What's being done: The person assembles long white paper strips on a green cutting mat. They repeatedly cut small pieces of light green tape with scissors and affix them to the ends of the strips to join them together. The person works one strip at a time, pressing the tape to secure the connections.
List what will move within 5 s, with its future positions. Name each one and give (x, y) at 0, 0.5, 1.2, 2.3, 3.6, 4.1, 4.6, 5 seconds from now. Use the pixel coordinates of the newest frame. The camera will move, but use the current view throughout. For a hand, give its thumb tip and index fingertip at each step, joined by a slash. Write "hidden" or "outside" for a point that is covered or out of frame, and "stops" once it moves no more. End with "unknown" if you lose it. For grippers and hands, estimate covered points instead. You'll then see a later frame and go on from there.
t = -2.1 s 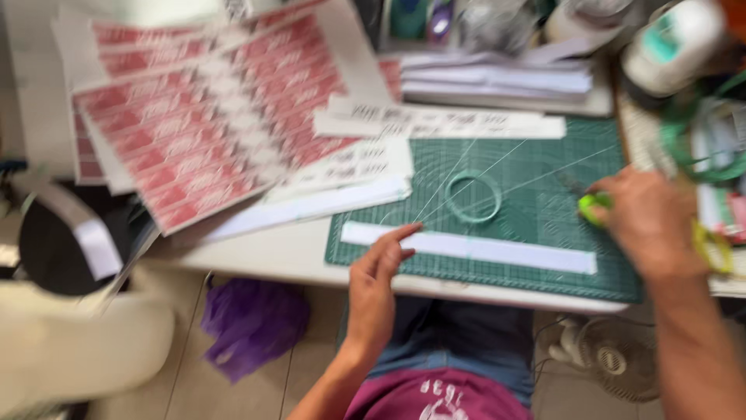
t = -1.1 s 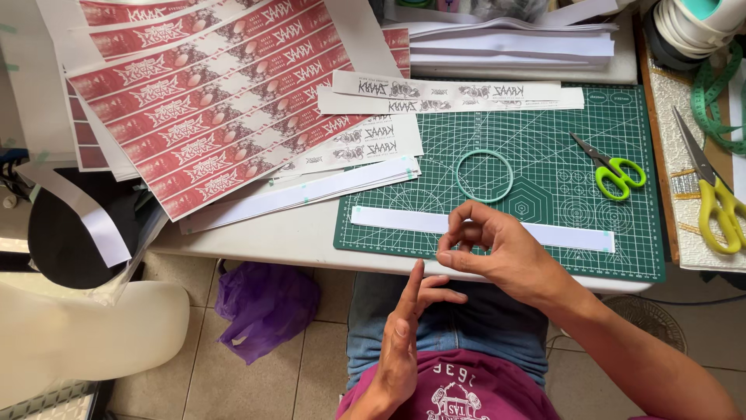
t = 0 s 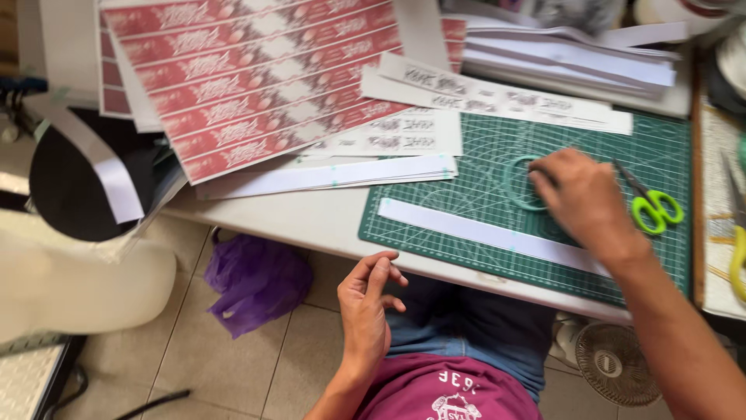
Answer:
light green tape roll: (529, 183) (554, 167) stops
long white paper strip: (501, 238) (501, 238) (501, 238) (501, 238) (531, 249) (541, 251) stops
left hand: (385, 261)/(397, 255) (366, 271)/(383, 248) (366, 274)/(389, 252) (379, 281)/(391, 253) (390, 220)/(390, 214) stops
right hand: (530, 175)/(531, 165) (404, 221)/(403, 211) (394, 225)/(397, 217) (394, 227)/(396, 217) (402, 226)/(407, 217) stops

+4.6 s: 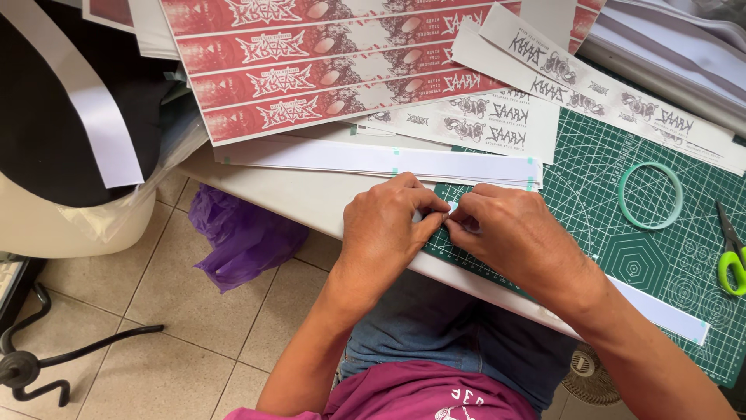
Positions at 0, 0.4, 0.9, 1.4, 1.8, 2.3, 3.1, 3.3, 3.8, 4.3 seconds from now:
long white paper strip: (613, 291) (610, 290) (590, 278) (552, 261) (552, 261) (552, 261) (557, 264) (539, 280) (574, 314) (592, 324)
left hand: (444, 215)/(444, 208) (441, 216)/(443, 209) (433, 213)/(431, 203) (401, 200)/(395, 187) (403, 195)/(403, 180) (396, 174)/(394, 162) (438, 228)/(429, 239) (495, 309)/(492, 289) (512, 282)/(524, 270) (487, 278)/(494, 263)
right hand: (450, 223)/(466, 220) (451, 224)/(465, 220) (443, 224)/(459, 221) (404, 206)/(414, 203) (609, 297)/(612, 283) (671, 322)/(682, 304) (583, 340)/(635, 297) (582, 343)/(604, 318) (645, 382)/(652, 363) (660, 342)/(658, 333)

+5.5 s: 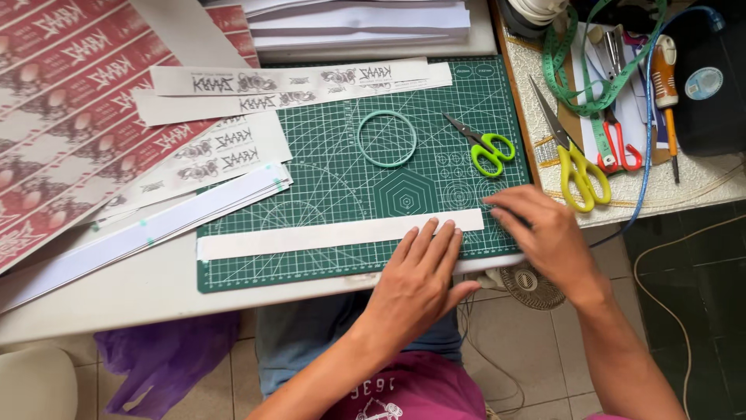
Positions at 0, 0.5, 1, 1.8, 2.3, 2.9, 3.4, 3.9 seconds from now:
left hand: (474, 284)/(454, 230) (492, 293)/(460, 230) (494, 298)/(461, 232) (495, 295)/(465, 232) stops
right hand: (498, 213)/(490, 199) (493, 226)/(474, 200) (488, 226)/(476, 208) (489, 222)/(476, 212) (488, 222)/(476, 204) (490, 225)/(476, 205) (496, 251)/(472, 224) (511, 256)/(491, 235)

